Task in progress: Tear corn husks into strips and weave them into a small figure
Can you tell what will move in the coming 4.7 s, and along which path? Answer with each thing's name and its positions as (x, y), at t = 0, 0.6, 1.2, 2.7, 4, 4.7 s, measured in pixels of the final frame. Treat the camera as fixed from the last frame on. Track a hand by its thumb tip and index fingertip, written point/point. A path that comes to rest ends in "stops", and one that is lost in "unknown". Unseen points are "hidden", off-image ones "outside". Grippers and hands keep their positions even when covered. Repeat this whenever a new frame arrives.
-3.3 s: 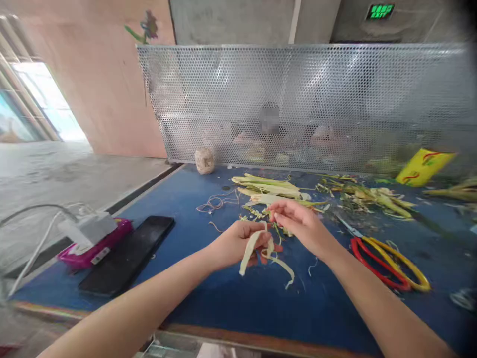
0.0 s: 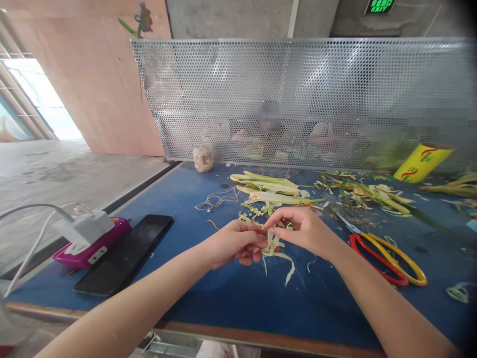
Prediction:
woven corn husk strips: (272, 245) (271, 251) (269, 245) (256, 217) (251, 221) (258, 217)
left hand: (271, 244)/(273, 246) (275, 249)/(276, 246) (268, 235)/(272, 230) (254, 207)/(246, 193) (250, 205)/(236, 184) (253, 205)/(241, 178)
right hand: (273, 231)/(265, 232) (269, 239)/(264, 240) (270, 234)/(260, 236) (267, 243)/(252, 240) (263, 267)/(247, 264) (268, 217)/(264, 200)

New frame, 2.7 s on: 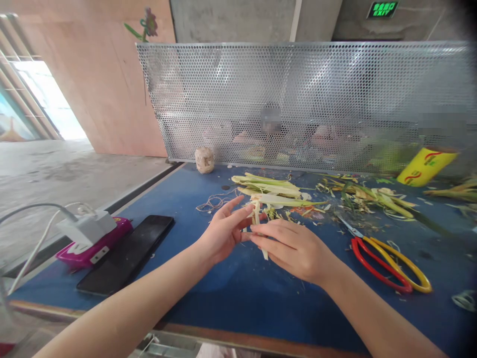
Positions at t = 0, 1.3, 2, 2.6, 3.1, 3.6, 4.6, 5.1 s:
left hand: (255, 209)/(247, 195) (251, 207)/(237, 186) (254, 207)/(243, 180) (259, 215)/(242, 184) (257, 212)/(244, 183) (250, 205)/(237, 179) (269, 234)/(241, 188) (270, 222)/(249, 190)
right hand: (267, 245)/(252, 241) (264, 269)/(247, 266) (269, 219)/(265, 202) (262, 228)/(259, 221) (262, 225)/(264, 232) (259, 229)/(264, 234) (268, 216)/(261, 228) (268, 218)/(264, 220)

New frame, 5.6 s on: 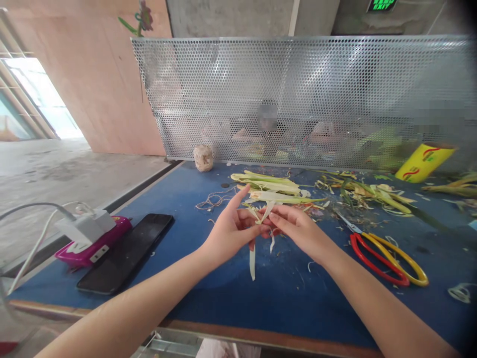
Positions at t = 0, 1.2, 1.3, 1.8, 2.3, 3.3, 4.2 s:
left hand: (270, 228)/(249, 186) (264, 217)/(234, 181) (263, 215)/(234, 180) (270, 242)/(247, 183) (271, 232)/(251, 183) (262, 219)/(250, 187) (268, 228)/(251, 187)
right hand: (267, 215)/(259, 219) (262, 219)/(261, 228) (260, 220)/(262, 230) (263, 222)/(269, 227) (272, 208)/(267, 221) (267, 216)/(261, 233) (266, 216)/(257, 209)

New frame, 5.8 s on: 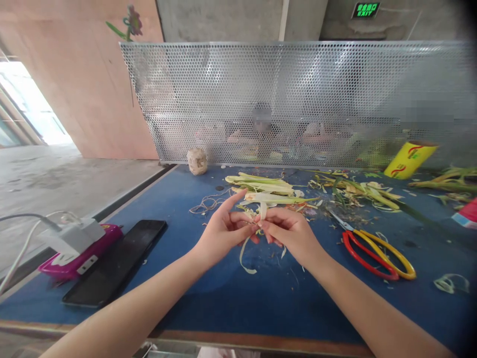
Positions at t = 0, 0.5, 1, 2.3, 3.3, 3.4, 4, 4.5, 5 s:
left hand: (261, 226)/(247, 190) (261, 225)/(247, 195) (255, 221)/(241, 198) (257, 227)/(238, 196) (263, 237)/(246, 197) (264, 236)/(245, 195) (263, 228)/(225, 194) (266, 236)/(233, 207) (262, 222)/(239, 208)
right hand: (260, 223)/(253, 224) (263, 213)/(256, 220) (260, 235)/(253, 232) (259, 222)/(263, 231) (255, 232)/(266, 241) (255, 229)/(268, 241) (258, 217)/(260, 227) (262, 223)/(264, 225) (262, 219)/(258, 233)

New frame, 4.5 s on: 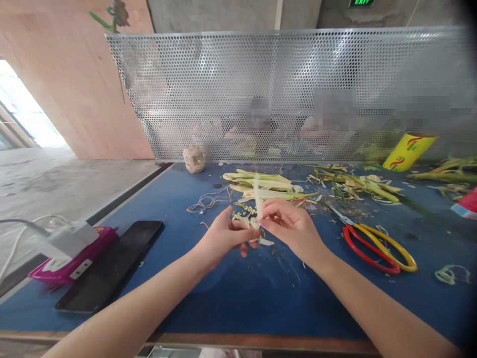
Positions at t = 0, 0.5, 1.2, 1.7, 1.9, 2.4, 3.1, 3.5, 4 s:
woven corn husk strips: (256, 225) (259, 230) (263, 237) (265, 236) (260, 236) (258, 238) (258, 231) (249, 212) (251, 211)
left hand: (265, 234)/(231, 205) (260, 220)/(237, 206) (266, 234)/(229, 199) (265, 237)/(229, 201) (264, 232)/(229, 197) (260, 234)/(235, 198) (259, 224)/(235, 199) (248, 208)/(232, 191) (247, 209)/(229, 190)
right hand: (261, 221)/(262, 223) (261, 217)/(257, 232) (256, 220)/(250, 208) (263, 219)/(265, 225) (264, 222)/(274, 239) (263, 233)/(271, 240) (262, 238)/(255, 225) (252, 238)/(254, 235) (266, 227)/(277, 244)

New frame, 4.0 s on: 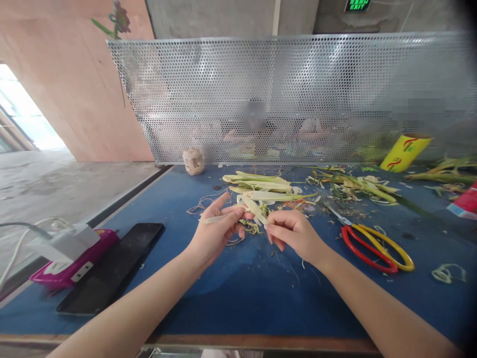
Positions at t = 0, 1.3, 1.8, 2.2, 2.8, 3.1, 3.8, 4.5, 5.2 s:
woven corn husk strips: (250, 212) (246, 211) (242, 208) (240, 206) (255, 227) (260, 235) (254, 235) (256, 225) (259, 224)
left hand: (246, 210)/(229, 192) (251, 216)/(233, 185) (242, 206)/(225, 180) (229, 197)/(215, 178) (256, 220)/(244, 194) (263, 232)/(242, 197) (265, 236)/(253, 200) (261, 227)/(242, 200) (258, 225)/(232, 190)
right hand: (265, 228)/(276, 245) (261, 229)/(272, 243) (265, 234)/(277, 247) (279, 227)/(295, 239) (262, 215)/(256, 223) (256, 222)/(251, 222) (259, 216)/(253, 216) (269, 217)/(261, 211) (255, 225)/(254, 214)

